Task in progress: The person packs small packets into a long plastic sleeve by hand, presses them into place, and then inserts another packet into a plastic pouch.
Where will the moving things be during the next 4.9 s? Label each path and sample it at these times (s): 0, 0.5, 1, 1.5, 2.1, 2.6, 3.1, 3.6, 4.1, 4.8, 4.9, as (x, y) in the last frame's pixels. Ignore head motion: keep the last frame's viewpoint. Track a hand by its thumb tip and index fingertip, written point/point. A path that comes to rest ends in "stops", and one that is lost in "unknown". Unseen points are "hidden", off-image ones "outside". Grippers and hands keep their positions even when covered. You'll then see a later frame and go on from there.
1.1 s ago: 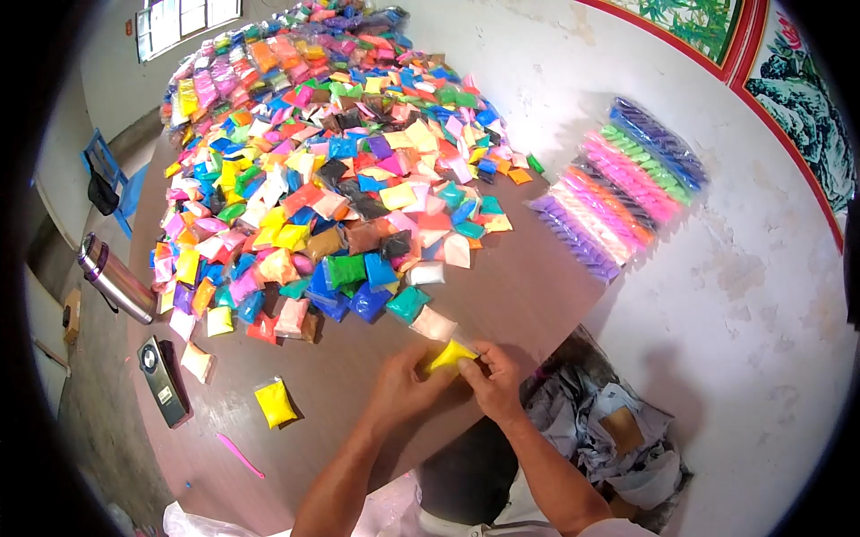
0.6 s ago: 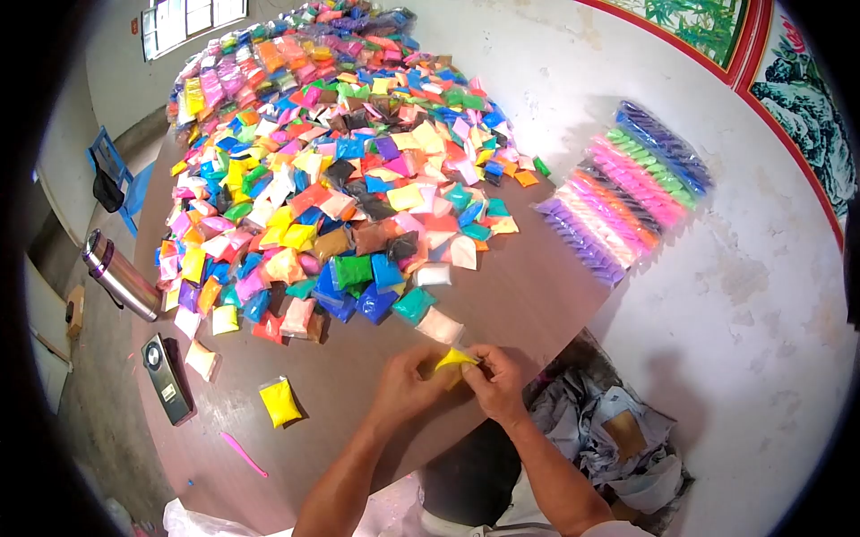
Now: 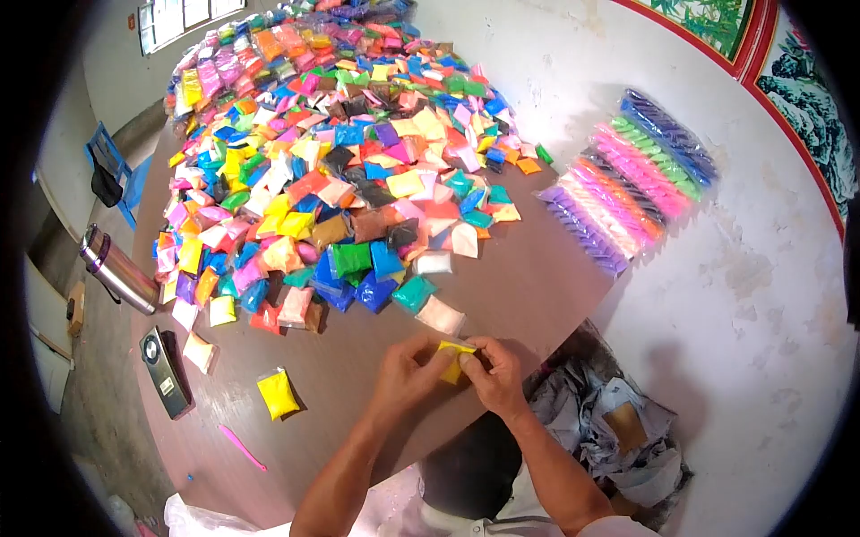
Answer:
small yellow clay packet: (454, 361) (453, 363) (458, 356) (459, 354) (464, 350) (463, 347) (458, 349) (453, 406) (460, 470) (471, 474) (471, 475)
left hand: (448, 352)/(449, 346) (449, 350)/(450, 346) (449, 350)/(448, 347) (448, 350)/(444, 349) (454, 355)/(448, 352) (453, 355)/(448, 350) (450, 362)/(448, 350) (443, 402)/(444, 401) (444, 464)/(441, 469) (453, 465)/(453, 464) (450, 465)/(450, 466)
right hand: (463, 358)/(462, 349) (460, 361)/(459, 350) (461, 360)/(463, 344) (464, 356)/(466, 340) (469, 353)/(469, 338) (466, 355)/(468, 338) (466, 353)/(465, 336) (470, 405)/(463, 385) (478, 464)/(470, 457) (483, 462)/(478, 455) (484, 463)/(478, 456)

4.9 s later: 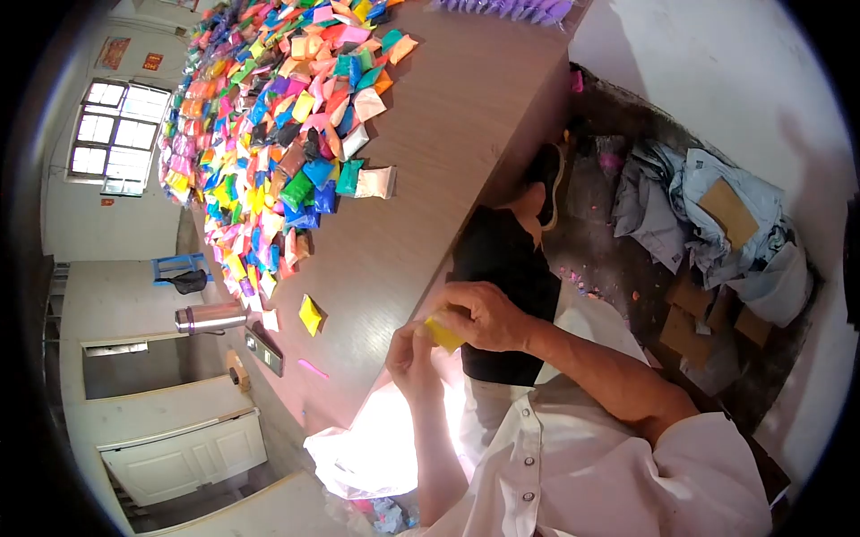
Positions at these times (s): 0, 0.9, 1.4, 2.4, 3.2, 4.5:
left hand: (419, 326)/(427, 326) (415, 327)/(426, 324) (424, 328)/(433, 322) (442, 335)/(443, 328) (433, 333)/(438, 326) (411, 333)/(424, 334)

